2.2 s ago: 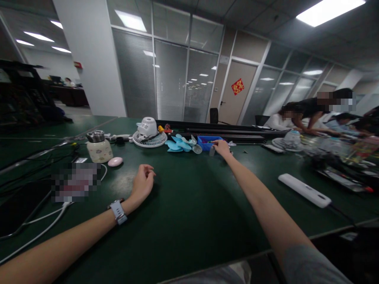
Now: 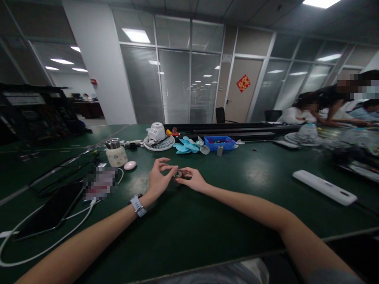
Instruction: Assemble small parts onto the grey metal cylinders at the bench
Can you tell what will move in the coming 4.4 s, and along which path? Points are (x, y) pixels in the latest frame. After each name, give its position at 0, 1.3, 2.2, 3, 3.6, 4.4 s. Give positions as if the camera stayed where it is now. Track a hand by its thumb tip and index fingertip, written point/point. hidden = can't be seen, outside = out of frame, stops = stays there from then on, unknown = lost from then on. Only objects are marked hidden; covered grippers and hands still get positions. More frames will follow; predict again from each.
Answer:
grey metal cylinder: (220, 151) (220, 151) (220, 151) (220, 151) (220, 151) (208, 155)
grey metal cylinder: (178, 174) (234, 150) (232, 152) stops
small dark screw: hidden hidden (172, 181) (234, 145) (234, 145) hidden
left hand: (176, 168)/(168, 160) (165, 172)/(167, 169) (159, 176)/(164, 172) stops
right hand: (176, 182)/(177, 172) (230, 150)/(235, 144) (172, 182)/(171, 179) (234, 143)/(235, 143) (232, 144)/(234, 144) (207, 155)/(208, 150)

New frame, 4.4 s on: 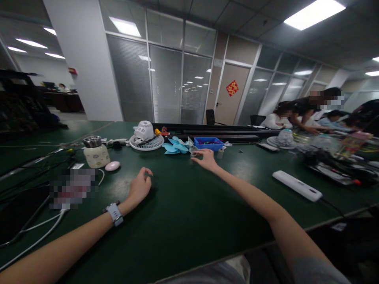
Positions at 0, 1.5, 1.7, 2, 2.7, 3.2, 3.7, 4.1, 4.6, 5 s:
grey metal cylinder: (197, 156) (167, 177) (169, 177) (170, 177) (173, 177) (174, 179) (200, 154) stops
small dark screw: hidden hidden hidden hidden hidden hidden hidden (140, 175) (140, 175) (178, 150)
left hand: (148, 179)/(152, 175) (157, 176)/(151, 166) (156, 179)/(150, 169) (157, 191)/(152, 181) (153, 189)/(153, 178) (156, 189)/(155, 176) (155, 185)/(155, 172) (148, 175)/(149, 172) stops
right hand: (196, 156)/(197, 152) (166, 183)/(168, 175) (169, 183)/(172, 176) unknown

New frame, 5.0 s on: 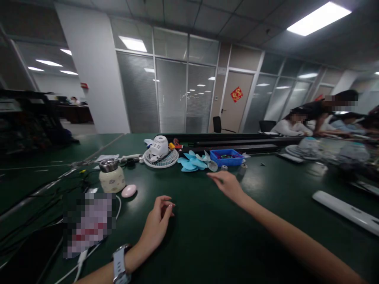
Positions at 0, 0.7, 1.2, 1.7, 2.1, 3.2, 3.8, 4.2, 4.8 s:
grey metal cylinder: (242, 170) (242, 170) (242, 170) (242, 170) (242, 170) (242, 169) (194, 198) stops
small dark screw: (208, 174) (222, 163) (225, 163) (225, 164) hidden hidden hidden hidden hidden
left hand: (171, 202)/(170, 197) (172, 204)/(170, 199) (173, 205)/(170, 199) (173, 207)/(172, 200) (173, 208)/(173, 200) (174, 216)/(178, 213) (177, 213)/(178, 211) (189, 204)/(187, 195) (187, 193)/(184, 191)
right hand: (214, 179)/(207, 175) (224, 164)/(221, 162) (224, 164)/(220, 162) (225, 165)/(223, 163) (221, 169)/(221, 163) (240, 169)/(242, 164) (194, 205)/(192, 186) (190, 209)/(190, 187) (191, 210)/(192, 187)

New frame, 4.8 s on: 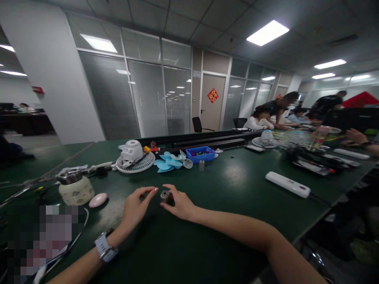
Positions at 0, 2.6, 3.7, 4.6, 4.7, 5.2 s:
grey metal cylinder: (165, 196) (213, 166) stops
small dark screw: hidden (167, 203) (217, 160) (216, 161) (215, 161) hidden
left hand: (157, 191)/(157, 190) outside (157, 216)/(161, 207) stops
right hand: (163, 206)/(163, 185) (170, 206)/(168, 204) (219, 160)/(219, 160) (217, 162)/(218, 162) (217, 162)/(217, 162) (201, 163)/(205, 158)

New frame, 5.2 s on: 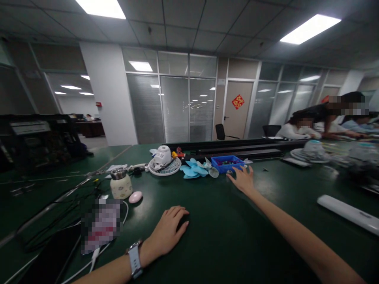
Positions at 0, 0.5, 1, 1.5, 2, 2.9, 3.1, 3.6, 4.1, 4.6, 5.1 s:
grey metal cylinder: (230, 175) (200, 198) (197, 205) (191, 206) (229, 172) (230, 175) stops
grey metal cylinder: (244, 178) (244, 178) (244, 178) (244, 178) (244, 178) (244, 178) (244, 178) (244, 178) (244, 178) (240, 179) (188, 199)
small dark screw: hidden hidden hidden hidden (181, 210) (188, 195) (226, 164) (230, 168) hidden hidden hidden
left hand: (187, 222)/(190, 214) (186, 212)/(186, 205) (194, 200)/(191, 188) (181, 212)/(179, 196) (173, 199)/(173, 197) (170, 199)/(168, 196) (170, 199)/(169, 196) (170, 200)/(169, 197) (171, 201)/(171, 199) (172, 204)/(171, 199) (175, 200)/(173, 199)
right hand: (228, 174)/(232, 168) (200, 200)/(199, 190) (190, 214)/(190, 195) (190, 214)/(189, 200) (227, 173)/(229, 169) (191, 195)/(189, 193) (225, 164)/(225, 164) (232, 169)/(233, 169) (237, 172)/(242, 164) (234, 179)/(238, 175) (184, 209)/(185, 196)

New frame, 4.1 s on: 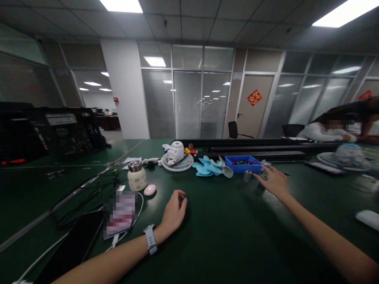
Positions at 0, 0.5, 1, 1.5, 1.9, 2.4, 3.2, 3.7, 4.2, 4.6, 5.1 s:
grey metal cylinder: (264, 178) (259, 181) (206, 198) (207, 201) (204, 198) (224, 187) (250, 185) (262, 183) (262, 183) (262, 183) hidden
small dark screw: hidden hidden hidden hidden hidden hidden (191, 202) (191, 203) (263, 176) (262, 177) hidden
left hand: (185, 197)/(184, 195) (185, 200)/(184, 195) (189, 196)/(186, 195) (204, 194)/(203, 185) (194, 194)/(189, 186) (195, 201)/(192, 191) (185, 195)/(186, 192) (183, 198)/(187, 193) stops
right hand: (254, 173)/(260, 165) (251, 181)/(255, 176) (198, 207)/(198, 194) (200, 207)/(200, 194) (199, 207)/(200, 194) (219, 192)/(220, 181) (247, 180)/(252, 170) (193, 205)/(192, 203) (264, 175)/(265, 175) (264, 177)/(264, 177) (245, 175)/(248, 167)

